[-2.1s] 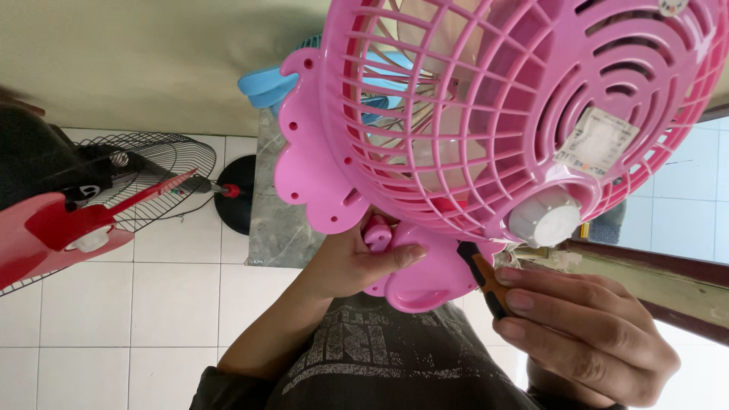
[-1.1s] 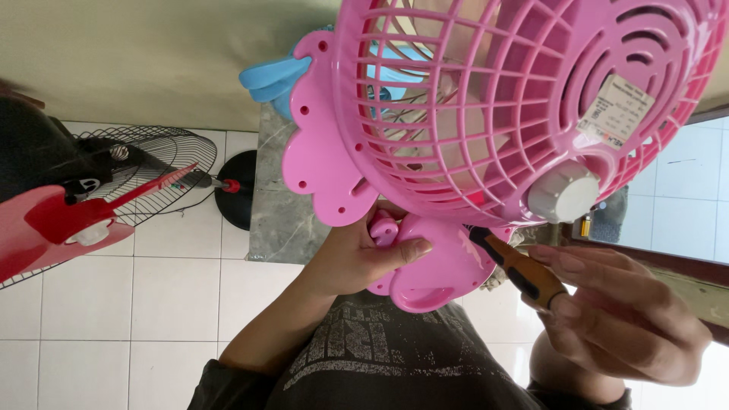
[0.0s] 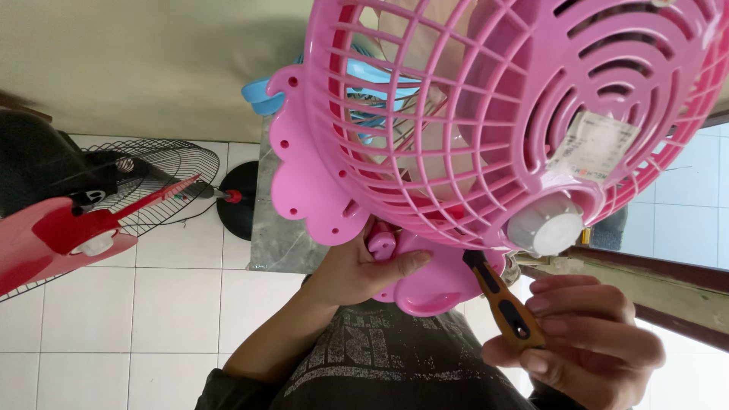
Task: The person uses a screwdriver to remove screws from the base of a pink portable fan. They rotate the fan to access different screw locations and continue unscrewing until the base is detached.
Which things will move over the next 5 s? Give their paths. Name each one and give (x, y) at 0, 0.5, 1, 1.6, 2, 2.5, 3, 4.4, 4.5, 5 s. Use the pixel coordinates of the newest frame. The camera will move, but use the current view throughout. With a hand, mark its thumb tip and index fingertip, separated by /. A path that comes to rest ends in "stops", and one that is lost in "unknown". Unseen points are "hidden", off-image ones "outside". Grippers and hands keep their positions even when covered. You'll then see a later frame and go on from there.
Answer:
pink portable fan: (484, 131) (484, 136) (481, 135) (486, 133) (489, 130) (485, 122) (489, 119) (499, 124) (497, 124) (495, 129)
orange and black screwdriver: (503, 303) (486, 309) (490, 310) (496, 311) (505, 303) (506, 296) (512, 294) (489, 301) (487, 303) (505, 305)
right hand: (480, 355)/(526, 361) (483, 376)/(493, 371) (479, 343)/(500, 366) (471, 343)/(499, 368) (485, 363)/(510, 354) (502, 357)/(513, 349) (491, 337)/(517, 354) (485, 351)/(511, 358) (487, 354)/(499, 362) (509, 355)/(519, 357)

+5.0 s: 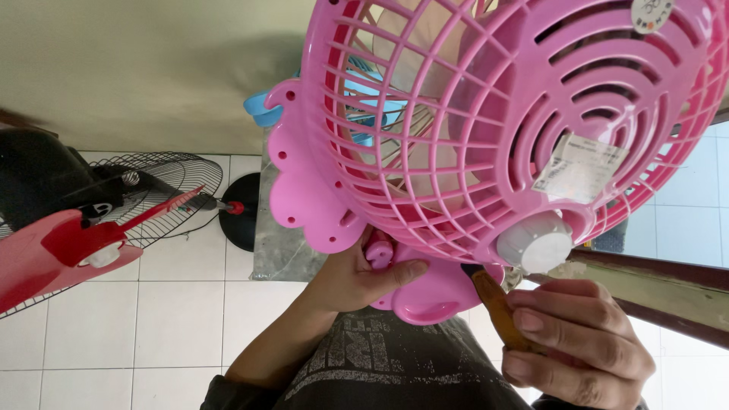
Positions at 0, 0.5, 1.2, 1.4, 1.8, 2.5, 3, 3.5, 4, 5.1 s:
orange and black screwdriver: (498, 310) (491, 309) (502, 302) (498, 301) (501, 313) (481, 310) (461, 315) (504, 300) (491, 309) (487, 327)
left hand: (420, 272)/(418, 214) (419, 272)/(415, 209) (420, 269)/(410, 202) (419, 270)/(409, 205) (420, 273)/(413, 209) (421, 272)/(415, 207) (420, 273)/(414, 203) (419, 276)/(410, 212) (417, 275)/(408, 208) (417, 282)/(409, 215)
right hand: (503, 359)/(512, 361) (476, 346)/(522, 358) (487, 341)/(533, 346) (506, 355)/(528, 353) (478, 354)/(504, 368) (480, 357)/(481, 378) (455, 362)/(450, 377) (505, 341)/(521, 344) (497, 364)/(517, 358) (490, 392)/(506, 388)

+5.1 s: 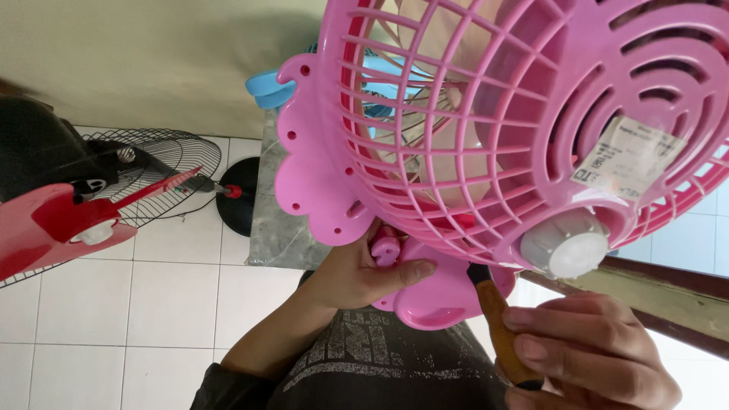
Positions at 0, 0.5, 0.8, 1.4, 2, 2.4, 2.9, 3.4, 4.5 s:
pink portable fan: (497, 137) (494, 137) (496, 132) (494, 134) (477, 131) (490, 137) (501, 132) (500, 129) (492, 132)
orange and black screwdriver: (499, 323) (499, 318) (522, 314) (519, 316) (488, 316) (484, 320) (512, 302) (522, 306) (519, 327)
right hand: (497, 389)/(517, 387) (498, 390)/(514, 390) (491, 353)/(537, 365) (532, 371)/(545, 370) (495, 383)/(511, 380) (479, 365)/(493, 379) (510, 348)/(538, 350) (503, 347)/(538, 356) (562, 397)/(566, 395)

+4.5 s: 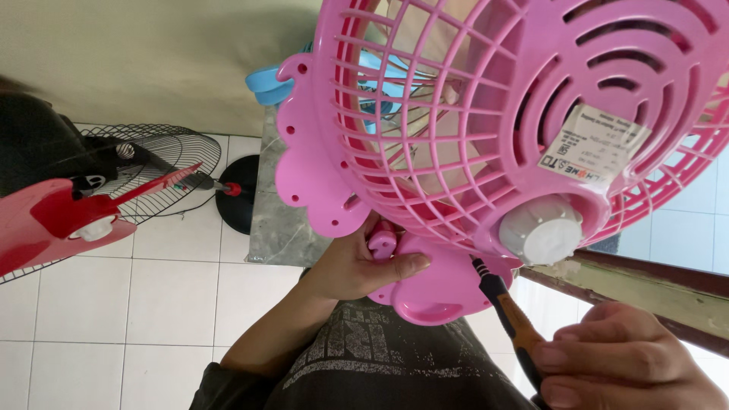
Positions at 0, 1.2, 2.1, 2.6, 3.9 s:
pink portable fan: (487, 130) (438, 135) (410, 179) (407, 180) (417, 181)
orange and black screwdriver: (515, 323) (580, 310) (495, 258) (496, 262) (503, 266)
left hand: (421, 268)/(420, 198) (410, 251)/(401, 201) (386, 249)/(379, 213) (384, 250)/(378, 223) (389, 249)/(384, 211)
right hand: (556, 393)/(560, 391) (623, 352)/(651, 352) (504, 264)/(515, 256) (503, 270)/(512, 267) (523, 276)/(531, 271)

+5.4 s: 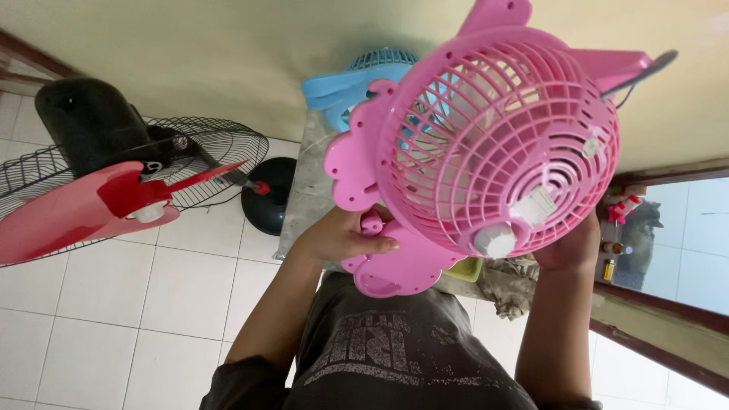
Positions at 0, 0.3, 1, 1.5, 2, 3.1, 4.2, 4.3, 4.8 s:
pink portable fan: (478, 154) (492, 152) (497, 144) (515, 132) (503, 121) (485, 142) (476, 150) (474, 150) (469, 147)
orange and black screwdriver: hidden hidden hidden (491, 252) (473, 250) (483, 268) (527, 314) (525, 316) (511, 312)
left hand: (394, 248)/(405, 191) (395, 235)/(410, 183) (384, 200)/(411, 160) (282, 151)/(374, 117) (439, 221)/(442, 178) (355, 187)/(417, 172) (358, 202)/(426, 176) (354, 201)/(422, 182) (351, 199)/(418, 164)
right hand: (585, 182)/(559, 161) (582, 177)/(559, 160) (584, 205)/(559, 197) (579, 255)/(550, 206) (553, 252)/(521, 214) (538, 263)/(526, 216) (528, 350)/(566, 354) (520, 352)/(555, 355) (493, 346)/(530, 355)

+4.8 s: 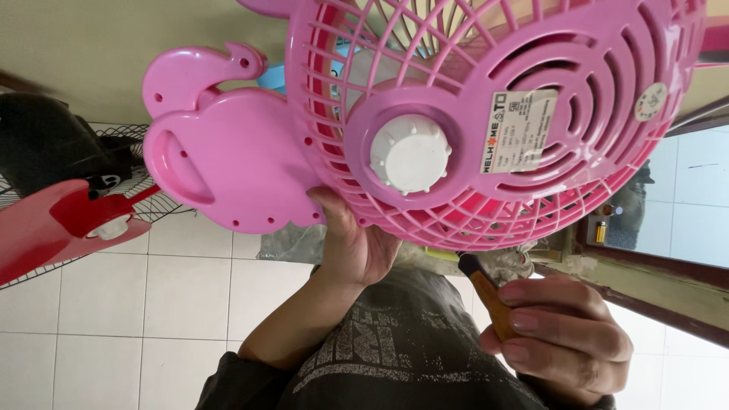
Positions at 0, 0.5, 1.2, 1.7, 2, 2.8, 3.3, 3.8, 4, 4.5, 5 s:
pink portable fan: (435, 125) (431, 135) (442, 133) (442, 126) (453, 127) (448, 131) (449, 128) (454, 123) (452, 121) (439, 120) (444, 124)
orange and black screwdriver: (490, 297) (470, 297) (492, 303) (496, 297) (503, 300) (473, 311) (472, 306) (476, 304) (479, 300) (476, 293) (474, 302)
left hand: (314, 193)/(384, 148) (312, 201)/(386, 157) (320, 200)/(393, 166) (324, 196)/(390, 153) (332, 195)/(402, 159) (324, 195)/(397, 160) (327, 188)/(396, 155) (331, 184)/(396, 148) (331, 184)/(392, 145) (320, 181)/(390, 145) (321, 181)/(395, 148)
right hand: (475, 334)/(511, 342) (453, 337)/(476, 340) (477, 334)/(531, 325) (493, 321)/(532, 324) (497, 321)/(532, 320) (492, 364)/(505, 359) (459, 339)/(487, 351) (467, 352)/(491, 351) (456, 341)/(491, 350) (484, 351)/(494, 342) (486, 347)/(484, 351)

